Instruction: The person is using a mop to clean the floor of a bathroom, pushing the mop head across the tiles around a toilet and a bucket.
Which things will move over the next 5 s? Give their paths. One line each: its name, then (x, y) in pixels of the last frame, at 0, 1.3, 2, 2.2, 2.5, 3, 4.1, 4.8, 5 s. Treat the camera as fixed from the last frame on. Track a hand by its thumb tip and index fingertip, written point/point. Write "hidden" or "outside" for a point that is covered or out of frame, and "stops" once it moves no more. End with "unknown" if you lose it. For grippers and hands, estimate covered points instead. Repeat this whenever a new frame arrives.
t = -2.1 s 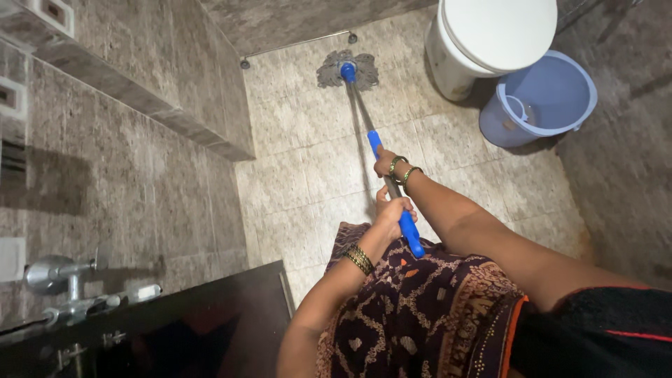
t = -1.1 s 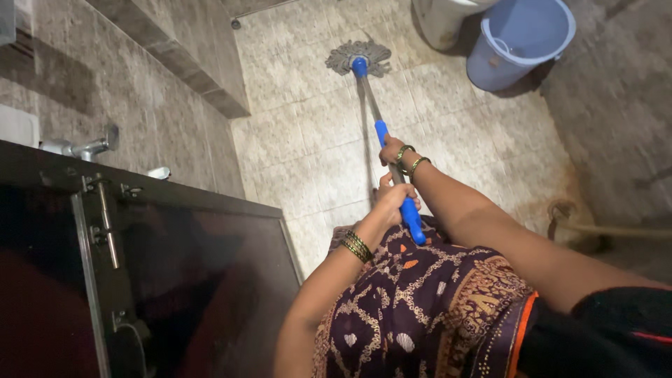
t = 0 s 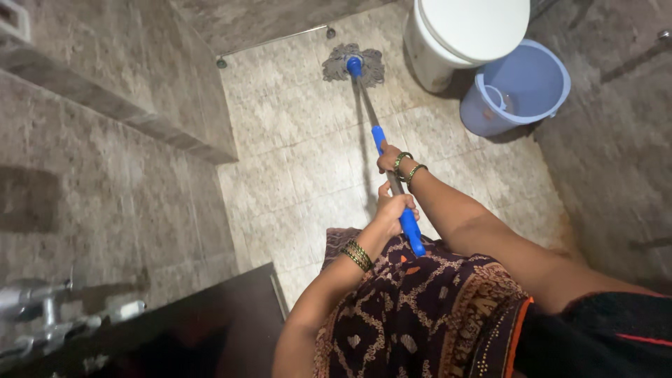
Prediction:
blue-handled mop with grey head: (378, 134) (378, 146) (380, 149) (378, 145) (378, 142) (379, 135) (377, 148) (378, 157) (378, 155)
left hand: (412, 202)/(394, 180) (406, 214)/(386, 190) (404, 215)/(386, 192) (404, 214)/(387, 191) (404, 212)/(385, 188) (405, 208)/(382, 184) (402, 219)/(380, 197) (408, 217)/(394, 196) (407, 219)/(387, 197)
right hand: (382, 168)/(381, 150) (379, 179)/(380, 159) (379, 178)/(381, 161) (379, 174)/(381, 156) (380, 170)/(381, 154) (379, 164)/(383, 147) (377, 176)/(381, 160) (379, 184)/(379, 172) (378, 181)/(380, 167)

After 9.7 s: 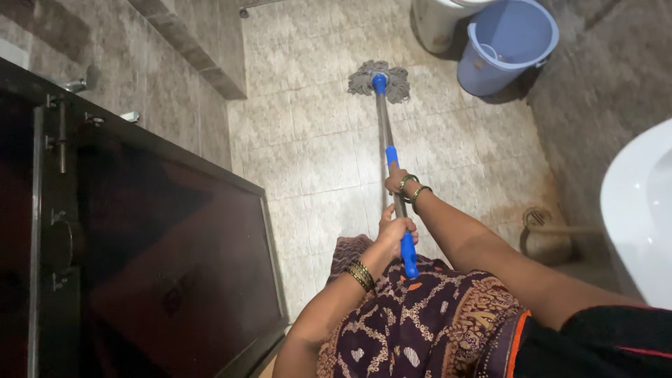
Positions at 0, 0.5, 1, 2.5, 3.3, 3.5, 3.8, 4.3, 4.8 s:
blue-handled mop with grey head: (392, 155) (387, 157) (382, 165) (373, 162) (368, 164) (363, 165) (358, 172) (358, 173) (355, 168)
left hand: (412, 227)/(394, 203) (408, 225)/(388, 206) (402, 231)/(384, 214) (401, 229)/(383, 210) (398, 231)/(378, 213) (393, 231)/(373, 213) (389, 233)/(368, 218) (392, 232)/(377, 218) (391, 233)/(370, 217)
right hand: (390, 181)/(396, 166) (386, 181)/(392, 166) (381, 190)/(385, 177) (375, 187)/(376, 172) (371, 188)/(373, 172) (366, 192)/(369, 176) (361, 197)/(362, 180) (362, 197)/(362, 183) (361, 196)/(361, 177)

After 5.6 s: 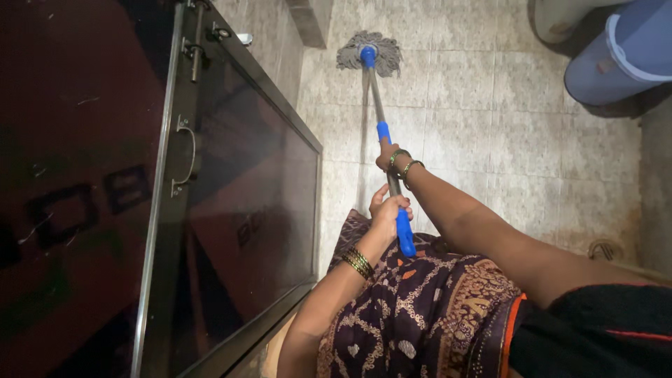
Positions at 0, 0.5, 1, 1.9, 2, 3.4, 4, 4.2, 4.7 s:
blue-handled mop with grey head: (383, 131) (384, 131) (380, 138) (365, 138) (366, 137) (379, 142) stops
right hand: (383, 161)/(386, 141) (382, 161)/(387, 141) (380, 166)/(382, 148) (371, 165)/(370, 148) (371, 165)/(370, 148) (381, 169)/(381, 158) (382, 172)/(380, 150) stops

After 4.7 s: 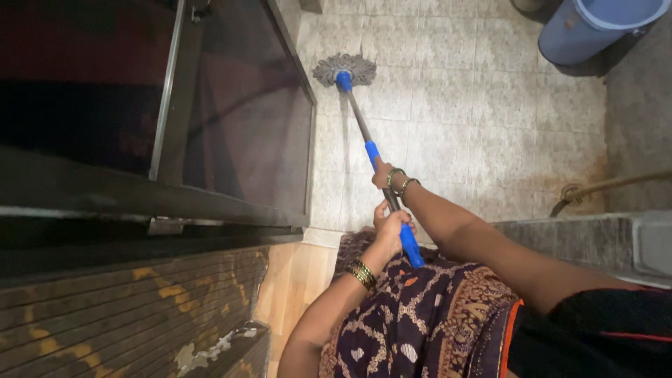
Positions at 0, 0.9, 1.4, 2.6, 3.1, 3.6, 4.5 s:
blue-handled mop with grey head: (372, 151) (383, 167) (381, 169) (377, 158) (376, 162) (386, 167) (381, 159)
left hand: (409, 218)/(389, 198) (407, 233)/(392, 212) (405, 231)/(390, 211) (406, 226)/(390, 203) (405, 227)/(389, 205) (411, 235)/(397, 212) (413, 225)/(396, 205)
right hand: (377, 179)/(377, 160) (385, 195)/(386, 177) (383, 191)/(384, 183) (378, 186)/(380, 165) (376, 190)/(381, 167) (384, 195)/(386, 180) (380, 189)/(380, 163)

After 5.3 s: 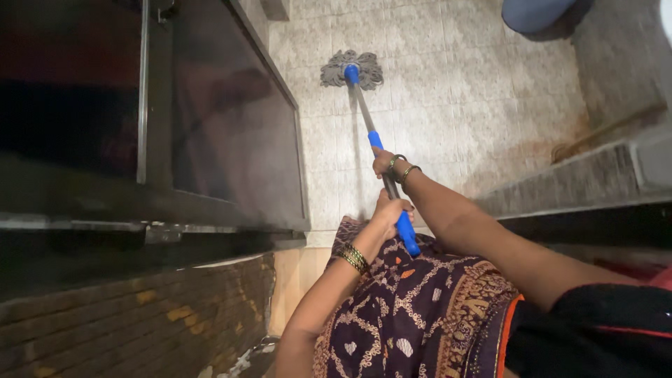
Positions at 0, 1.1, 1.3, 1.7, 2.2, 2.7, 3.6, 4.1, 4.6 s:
blue-handled mop with grey head: (375, 140) (383, 145) (385, 145) (382, 140) (382, 135) (388, 139) (395, 144) (393, 142) (393, 139)
right hand: (371, 173)/(369, 154) (385, 175)/(384, 160) (387, 175)/(386, 155) (383, 164)/(381, 149) (379, 161)/(378, 149) (386, 166)/(387, 146) (390, 167)/(392, 155) (387, 166)/(393, 148) (386, 164)/(387, 142)

